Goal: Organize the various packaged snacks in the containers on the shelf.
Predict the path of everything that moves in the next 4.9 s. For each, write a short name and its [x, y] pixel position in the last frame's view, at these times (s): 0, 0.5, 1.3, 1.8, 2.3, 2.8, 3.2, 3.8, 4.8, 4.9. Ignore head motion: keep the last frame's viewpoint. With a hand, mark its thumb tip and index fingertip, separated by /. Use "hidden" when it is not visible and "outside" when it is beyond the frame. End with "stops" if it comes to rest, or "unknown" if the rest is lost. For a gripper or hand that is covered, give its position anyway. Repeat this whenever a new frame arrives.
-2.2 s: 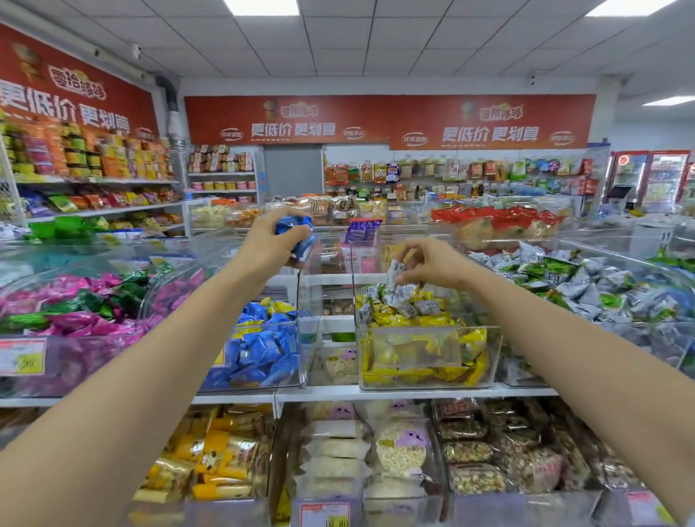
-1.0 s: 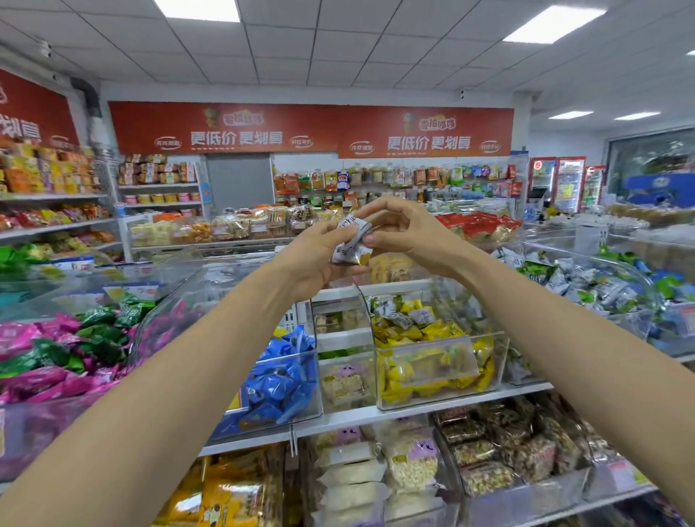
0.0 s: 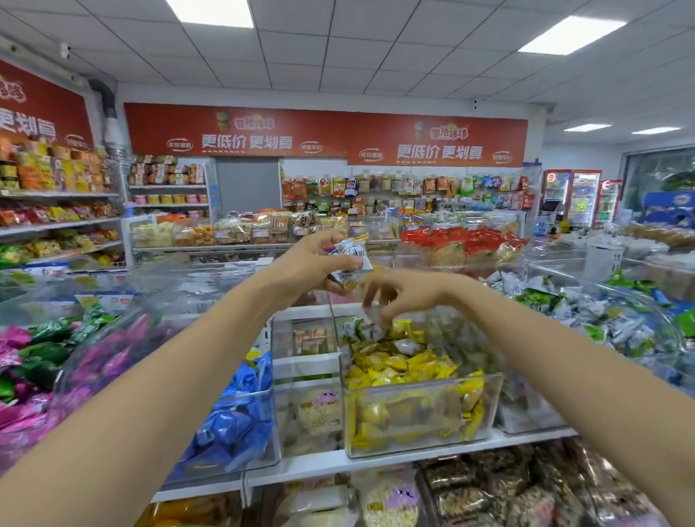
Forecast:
silver snack packet: [351, 261] [474, 252] hidden hidden hidden hidden hidden hidden hidden hidden
silver and green snack packet: [376, 314] [511, 263] hidden hidden hidden hidden hidden hidden hidden hidden
silver and green snack packet: hidden hidden [370, 331] [385, 334] [347, 263] [332, 273] [331, 280] [331, 252] [426, 234] [455, 242]
silver and green snack packet: hidden hidden hidden hidden hidden [349, 355] [360, 279] [344, 268] [436, 250] [467, 259]
silver and green snack packet: hidden hidden hidden hidden [362, 328] [362, 328] [362, 328] hidden [491, 230] [509, 244]
left hand: [363, 261]/[352, 246] [485, 261]/[471, 244] [347, 283]/[347, 281] [352, 287]/[351, 290] [355, 273]/[344, 279] [335, 278]/[339, 272] [356, 261]/[352, 275] [344, 260]/[341, 271] [441, 245]/[420, 260] [469, 254]/[441, 265]
right hand: [379, 321]/[366, 307] [504, 274]/[508, 258] [371, 325]/[361, 312] [390, 334]/[383, 320] [367, 286]/[363, 269] [348, 358]/[345, 347] [361, 274]/[362, 280] [349, 329]/[341, 321] [485, 239]/[492, 223] [507, 252]/[513, 234]

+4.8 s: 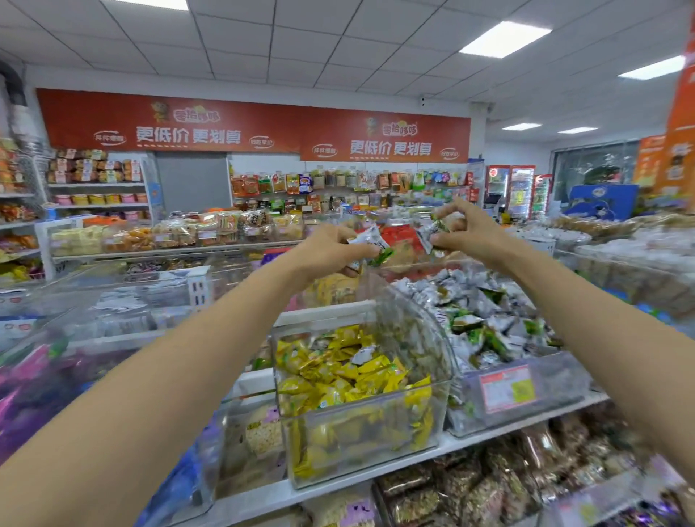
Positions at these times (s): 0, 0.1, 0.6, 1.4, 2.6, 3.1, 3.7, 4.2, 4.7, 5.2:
silver and green snack packet: [368, 238] [399, 245] hidden hidden hidden hidden hidden hidden hidden hidden
silver and green snack packet: [380, 254] [411, 262] hidden hidden hidden hidden hidden hidden hidden hidden
silver and green snack packet: [433, 231] [452, 245] hidden hidden hidden hidden hidden hidden hidden hidden
silver and green snack packet: [364, 355] [364, 355] [364, 355] [349, 361] [273, 267] [292, 256] [426, 259] hidden hidden hidden
silver snack packet: hidden hidden hidden hidden hidden [318, 263] [450, 282] hidden hidden hidden
yellow snack packet: hidden hidden hidden hidden hidden hidden hidden hidden [358, 328] [312, 365]
left hand: [385, 249]/[365, 265] [412, 256]/[387, 268] [423, 266]/[410, 258] [355, 366]/[365, 356] [287, 273]/[291, 267] [306, 261]/[308, 251] [442, 273]/[448, 259] [351, 312]/[347, 314] [298, 348]/[297, 347] [237, 362]/[240, 335]
right hand: [429, 239]/[435, 223] [451, 251]/[456, 233] [423, 260]/[416, 247] [402, 291]/[388, 275] [318, 344]/[318, 344] [321, 277]/[333, 267] [466, 283]/[459, 277] [374, 319]/[364, 315] [353, 346]/[355, 332] [346, 376]/[339, 391]

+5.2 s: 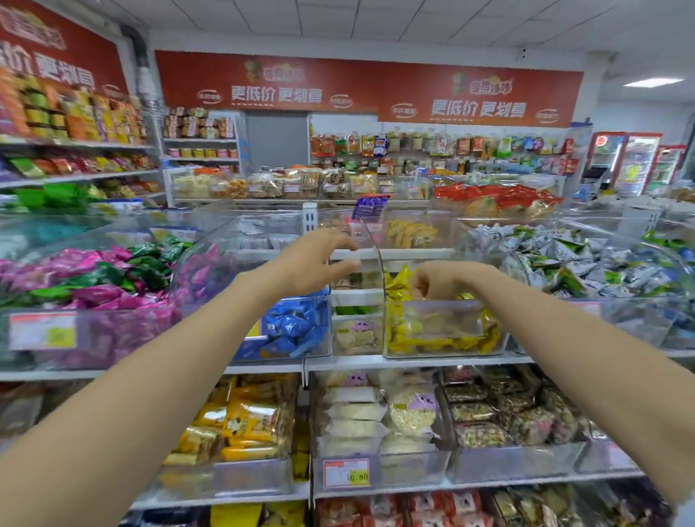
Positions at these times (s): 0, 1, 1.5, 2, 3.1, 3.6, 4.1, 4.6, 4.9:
yellow snack packet: hidden hidden hidden [292, 288] [220, 210] [221, 216] [219, 212] [208, 210] [200, 210]
yellow snack packet: hidden hidden hidden hidden [289, 291] [259, 240] [225, 232] [209, 229] [201, 229]
yellow snack packet: hidden hidden [233, 309] [233, 309] [233, 309] [233, 309] [233, 309] [229, 310] [217, 268]
left hand: [360, 258]/[358, 244] [183, 288]/[205, 266] [188, 258]/[212, 250] [212, 237]/[226, 242] [220, 214]/[226, 221] [222, 215]/[230, 197] [225, 214]/[229, 220] [209, 207]/[214, 214] [200, 206]/[208, 213]
right hand: [430, 295]/[423, 304] [257, 299]/[260, 297] [284, 277]/[288, 262] [303, 283]/[295, 282] [278, 282]/[277, 275] [258, 233]/[262, 235] [234, 211]/[237, 216] [246, 311]/[242, 306] [224, 274]/[232, 262]

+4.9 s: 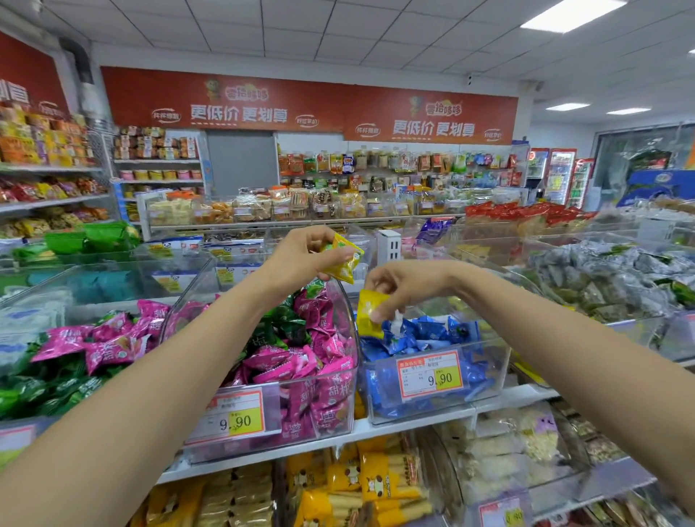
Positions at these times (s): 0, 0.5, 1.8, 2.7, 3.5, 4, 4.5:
yellow snack packet: [345, 250] [434, 241] hidden hidden hidden hidden hidden
yellow snack packet: [343, 271] [431, 263] hidden hidden hidden hidden hidden
yellow snack packet: [371, 313] [523, 241] hidden hidden hidden hidden hidden
dark green snack packets: hidden hidden [282, 330] [272, 316] [167, 274] [149, 283] [120, 278]
green snack packet: hidden hidden hidden hidden [244, 325] [206, 320] [215, 298]
left hand: [353, 247]/[348, 253] [443, 238]/[434, 245] [267, 332]/[263, 319] [268, 303]/[259, 292] [195, 275]/[186, 261] [176, 288]/[178, 265] [146, 279]/[137, 249]
right hand: [370, 318]/[373, 303] [517, 238]/[521, 231] [297, 298]/[288, 291] [293, 306]/[299, 299] [229, 281]/[229, 285] [207, 339]/[223, 346] [218, 281]/[217, 295]

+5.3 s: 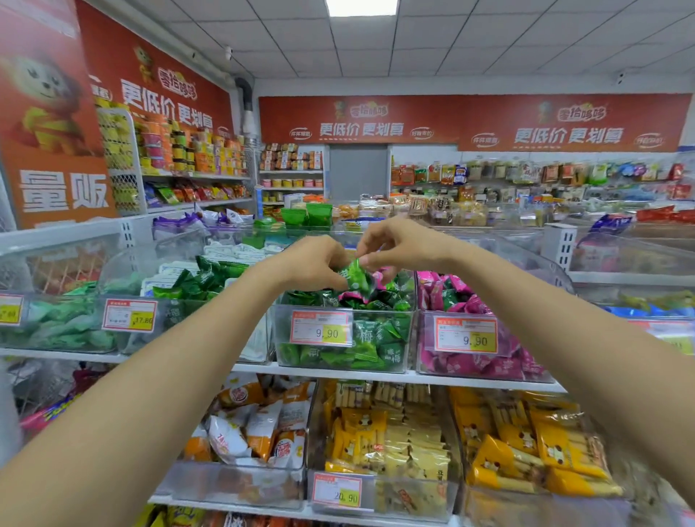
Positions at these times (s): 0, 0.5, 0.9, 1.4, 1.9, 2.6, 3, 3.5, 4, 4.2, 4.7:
pink snack packet: hidden [358, 274] [336, 224] [313, 235] [302, 226] [283, 222] [283, 216] [391, 216] [468, 288] [458, 283] hidden
pink snack packet: hidden hidden hidden [341, 287] [333, 243] [306, 235] [309, 228] [416, 237] [475, 300] [462, 303] [462, 303]
pink snack packet: hidden [316, 278] [316, 278] [316, 278] [316, 278] [316, 278] [317, 262] [461, 254] hidden hidden hidden
dark green snack packet: hidden hidden hidden hidden hidden hidden hidden hidden [487, 279] [483, 277] [438, 225]
left hand: [345, 283]/[339, 278] [312, 246]/[319, 248] [334, 243]/[338, 237] [313, 255]/[310, 242] [312, 243]/[312, 227] [299, 240]/[296, 228] [302, 231]/[298, 220] [412, 231]/[416, 217] [478, 287]/[475, 277] [467, 265]/[466, 263] [447, 230]/[442, 235]
right hand: [362, 259]/[362, 258] [359, 292]/[359, 280] [331, 232]/[339, 223] [339, 273]/[340, 268] [337, 246]/[336, 247] [316, 261]/[315, 260] [316, 261]/[324, 265] [463, 240]/[468, 246] [501, 265]/[486, 265] [490, 287]/[491, 283] [466, 214]/[462, 240]

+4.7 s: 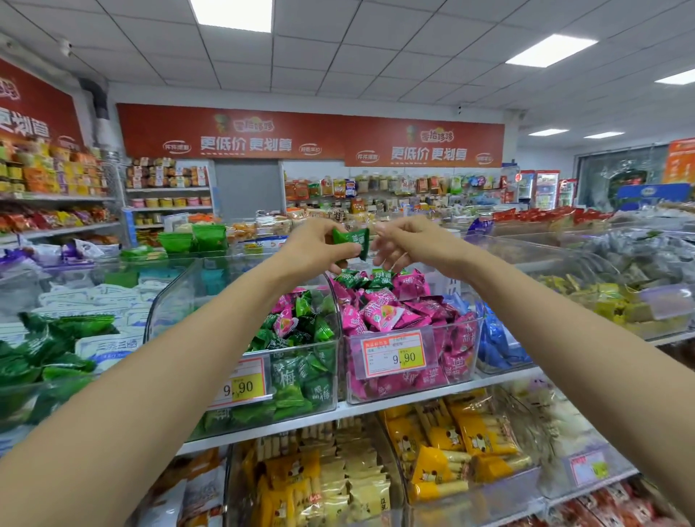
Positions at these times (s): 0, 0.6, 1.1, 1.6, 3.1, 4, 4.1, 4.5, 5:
dark green snack packet: [352, 241] [338, 241] [337, 240] [319, 236] hidden hidden hidden hidden hidden
dark green snack packet: hidden [366, 296] [366, 252] [337, 246] hidden hidden hidden hidden hidden
pink snack packet: hidden hidden hidden [283, 324] [287, 322] [188, 253] [187, 252] [193, 250] [251, 238]
pink snack packet: hidden hidden hidden hidden [200, 313] [232, 308] [237, 293] [239, 295] [295, 228]
left hand: [360, 245]/[355, 250] [348, 243]/[344, 230] [342, 231]/[354, 225] [344, 238]/[338, 231] [201, 279]/[208, 281] [174, 247]/[179, 240] [174, 245]/[178, 239] [182, 243]/[187, 237] [244, 232]/[250, 228]
right hand: [375, 227]/[374, 253] [373, 300]/[373, 305] [377, 253]/[380, 247] [366, 254]/[366, 263] [279, 326]/[277, 319] [246, 312]/[246, 313] [248, 295]/[250, 301] [252, 296]/[262, 298] [302, 225]/[306, 236]

